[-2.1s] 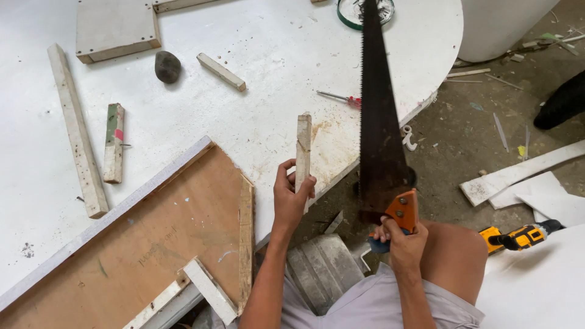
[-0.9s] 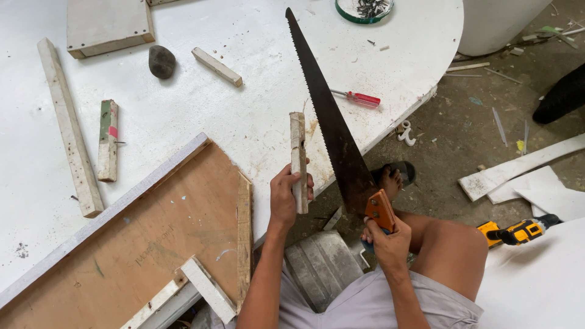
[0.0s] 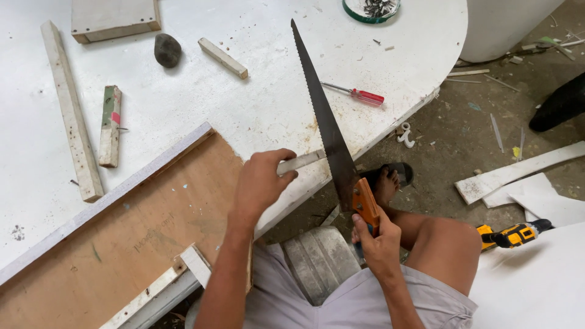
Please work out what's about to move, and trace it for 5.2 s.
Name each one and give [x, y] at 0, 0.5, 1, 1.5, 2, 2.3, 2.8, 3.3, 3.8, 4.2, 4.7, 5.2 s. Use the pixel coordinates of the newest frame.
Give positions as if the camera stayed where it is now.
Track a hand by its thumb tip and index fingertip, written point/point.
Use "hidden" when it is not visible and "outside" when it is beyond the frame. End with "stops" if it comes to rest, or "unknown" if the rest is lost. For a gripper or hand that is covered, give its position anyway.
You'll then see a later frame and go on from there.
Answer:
hand saw with orange and blue handle: [335, 149] [322, 156] [324, 186] [318, 177] [325, 182] [329, 185] [364, 220] [373, 216] [287, 136] [286, 139] [362, 213] [320, 151]
short white wooden stick: [300, 162] [298, 160] [298, 158] [297, 162] [296, 162] [297, 162] [296, 158] [294, 158] [296, 159] [295, 162] [287, 151] [296, 162]
left hand: [294, 173]/[294, 166] [297, 170]/[288, 160] [294, 169]/[288, 158] [293, 173]/[288, 164] [292, 172]/[287, 163] [292, 175]/[285, 167] [292, 169]/[281, 169] [291, 172]/[278, 173] [290, 174]/[286, 162] [291, 175]/[286, 163] [288, 163]/[274, 167] [296, 172]/[280, 185]
right hand: [356, 216]/[359, 200] [346, 218]/[352, 197] [358, 265]/[362, 235] [354, 251]/[357, 223] [366, 259]/[364, 226] [371, 262]/[371, 230] [419, 313]/[413, 280] [443, 312]/[433, 283] [322, 196]/[321, 169] [328, 204]/[323, 176] [424, 306]/[419, 261] [341, 211]/[355, 182]

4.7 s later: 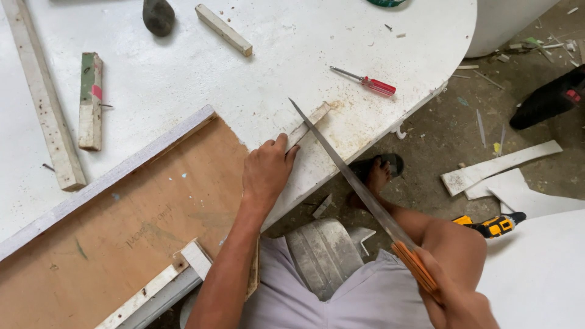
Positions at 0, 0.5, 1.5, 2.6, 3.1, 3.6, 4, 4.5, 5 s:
hand saw with orange and blue handle: [368, 201] [339, 136] [349, 164] [349, 220] [353, 202] [353, 196] [349, 185] [337, 146] [332, 127]
short white wooden stick: [297, 134] [308, 147] [312, 150] [321, 137] [327, 134] [323, 131] [321, 130] [318, 135] [318, 137]
left hand: [298, 147]/[282, 151] [307, 157]/[289, 171] [309, 162]/[291, 170] [311, 129]/[307, 139] [324, 133]/[317, 141] [314, 146]/[323, 146] [310, 142]/[315, 140] [315, 142]/[314, 142] [315, 143]/[315, 145]
right hand: [429, 293]/[425, 250] [359, 200]/[374, 171] [363, 228]/[379, 192] [364, 283]/[376, 249] [366, 266]/[380, 232] [372, 260]/[383, 221] [364, 242]/[370, 204] [354, 198]/[364, 163] [348, 178]/[353, 140]

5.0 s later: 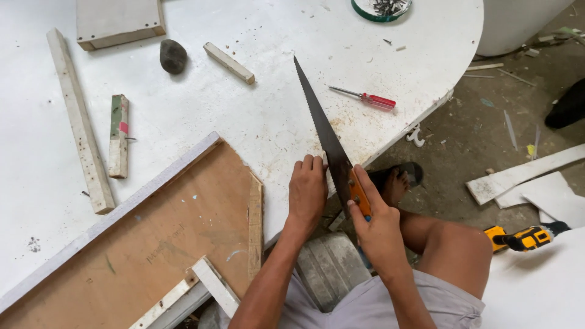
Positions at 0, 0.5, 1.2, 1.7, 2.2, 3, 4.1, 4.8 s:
hand saw with orange and blue handle: [334, 154] [344, 211] [341, 166] [365, 227] [337, 164] [354, 214] [339, 162] [340, 153]
short white wooden stick: [324, 160] [318, 156] [319, 153] [324, 157] [315, 151] [314, 150] [320, 152] [322, 150]
left hand: [323, 166]/[323, 168] [315, 162]/[315, 163] [309, 175]/[320, 161] [318, 176]/[325, 166] [304, 171]/[317, 153] [307, 151]/[298, 163] [316, 148]/[306, 161] [312, 151]/[309, 163]
right hand: [352, 204]/[355, 165] [360, 269]/[364, 229] [356, 217]/[370, 182] [390, 289]/[399, 251] [355, 214]/[365, 176] [377, 274]/[389, 235] [356, 210]/[370, 174] [355, 198]/[367, 163]

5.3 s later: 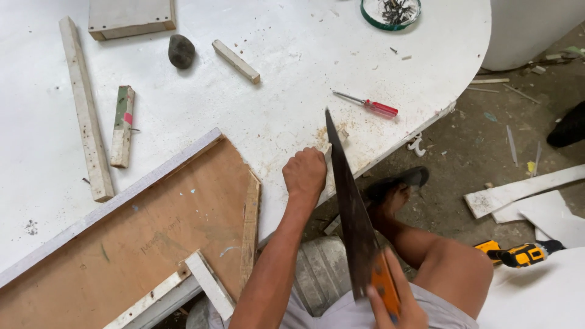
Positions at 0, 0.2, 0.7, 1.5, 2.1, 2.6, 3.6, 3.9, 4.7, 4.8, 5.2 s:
hand saw with orange and blue handle: [355, 222] [348, 188] [349, 189] [361, 238] [352, 196] [354, 202] [349, 189] [363, 231] [345, 187] [358, 222] [344, 158]
right hand: [368, 286]/[388, 249] [362, 243]/[374, 209] [364, 241]/[378, 208] [380, 303]/[400, 264] [373, 252]/[386, 215] [374, 260]/[387, 222] [368, 244]/[381, 206] [384, 294]/[400, 253] [366, 245]/[376, 205] [377, 287]/[391, 247] [362, 207]/[370, 169]

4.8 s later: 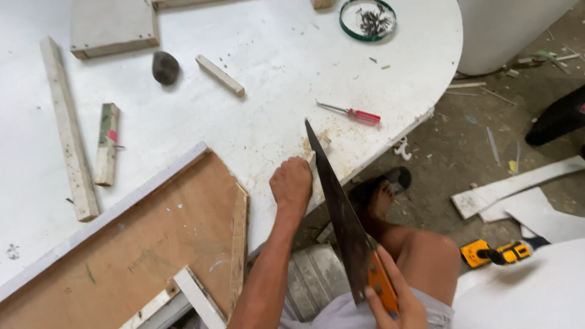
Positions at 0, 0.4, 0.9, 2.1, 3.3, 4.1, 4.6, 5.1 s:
hand saw with orange and blue handle: [346, 224] [328, 163] [358, 254] [329, 175] [328, 168] [329, 170] [328, 165] [348, 219]
right hand: [366, 286]/[378, 247] [347, 208]/[353, 172] [381, 322]/[392, 279] [347, 225]/[357, 189] [348, 214]/[352, 176] [344, 219]/[356, 184] [342, 210]/[353, 175] [371, 271]/[382, 235]

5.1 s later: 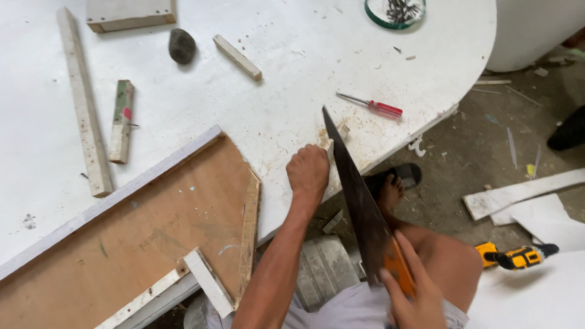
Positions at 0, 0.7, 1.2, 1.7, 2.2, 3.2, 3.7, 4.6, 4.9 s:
hand saw with orange and blue handle: [363, 213] [352, 155] [357, 144] [351, 149] [362, 234] [373, 233] [349, 147] [370, 228] [347, 149]
left hand: [315, 148]/[316, 164] [316, 147]/[316, 158] [319, 141]/[313, 157] [316, 135]/[315, 152] [317, 139]/[314, 152] [318, 141]/[314, 156] stops
right hand: [384, 268]/[397, 232] [365, 203]/[374, 167] [371, 198]/[383, 159] [362, 202]/[373, 167] [372, 283]/[388, 252] [395, 295]/[406, 257] [371, 196]/[379, 162] [395, 290]/[410, 256] [370, 195]/[380, 163]

